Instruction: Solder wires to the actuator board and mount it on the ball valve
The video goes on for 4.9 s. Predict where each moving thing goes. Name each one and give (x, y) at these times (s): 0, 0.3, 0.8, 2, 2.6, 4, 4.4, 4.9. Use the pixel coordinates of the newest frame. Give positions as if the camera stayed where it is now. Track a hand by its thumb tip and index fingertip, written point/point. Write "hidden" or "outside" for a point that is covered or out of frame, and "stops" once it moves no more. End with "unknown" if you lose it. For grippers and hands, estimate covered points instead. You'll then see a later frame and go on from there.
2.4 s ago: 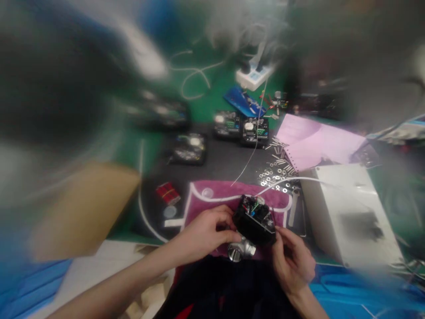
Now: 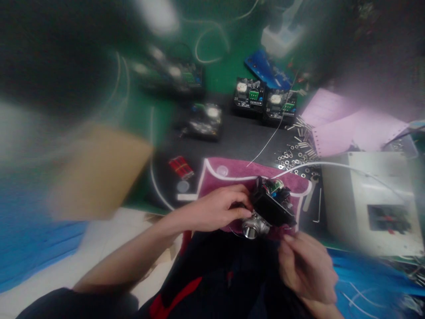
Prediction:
left hand: (252, 214)/(251, 217) (252, 213)/(252, 216) (251, 212)/(255, 217) (250, 215)/(252, 215) (245, 220)/(251, 216) (241, 235)/(254, 230) (241, 229)/(257, 223) (247, 213)/(250, 216)
right hand: (280, 237)/(280, 236) (256, 227)/(254, 221) (259, 228)/(257, 221) (256, 235)/(253, 230) (261, 233)/(258, 229) (267, 233)/(263, 230) (267, 231)/(264, 230) (262, 227)/(260, 225)

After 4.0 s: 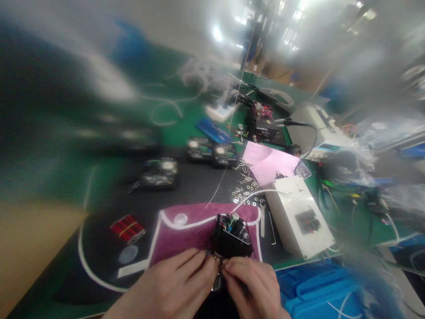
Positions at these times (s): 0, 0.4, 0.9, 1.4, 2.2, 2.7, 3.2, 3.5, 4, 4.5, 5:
thin black wire: hidden hidden hidden hidden (222, 264) (245, 260) (249, 262) (248, 267) (223, 274) (235, 265) (245, 256)
left hand: (205, 290)/(220, 278) (203, 281)/(221, 268) (211, 262)/(215, 263) (211, 276)/(218, 265) (211, 271)/(215, 268) (208, 272)/(217, 265) (212, 261)/(217, 260) (213, 263)/(218, 261) (209, 266)/(217, 259) (210, 265)/(218, 259) (215, 263)/(218, 262)
right hand: (230, 274)/(226, 272) (231, 273)/(227, 272) (225, 270)/(222, 268) (221, 274)/(219, 271) (231, 278)/(228, 274) (251, 264)/(254, 259) (265, 245)/(263, 252) (262, 259)/(261, 260) (234, 284)/(229, 281) (225, 288)/(221, 277) (233, 284)/(228, 277)

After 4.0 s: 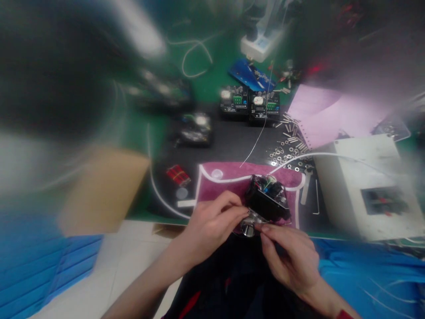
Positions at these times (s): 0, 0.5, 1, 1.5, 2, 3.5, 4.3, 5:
thin black wire: (255, 225) (268, 221) (280, 217) (291, 213) (293, 198) (291, 192) stops
left hand: (242, 216)/(250, 212) (243, 215)/(251, 212) (247, 214)/(250, 215) (250, 213)/(251, 213) (252, 214)/(247, 214) (254, 215)/(247, 214) (257, 216)/(246, 216) (252, 234)/(249, 211)
right hand: (266, 236)/(261, 233) (257, 236)/(253, 227) (265, 235)/(260, 229) (295, 217)/(302, 213) (298, 205)/(303, 199) (297, 200)/(301, 195) stops

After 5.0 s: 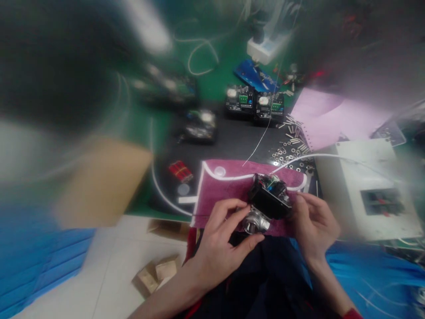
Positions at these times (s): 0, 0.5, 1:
thin black wire: (292, 193) (292, 194) (304, 205)
right hand: (297, 198)/(300, 193) (298, 198)/(301, 193) (314, 208)/(320, 201)

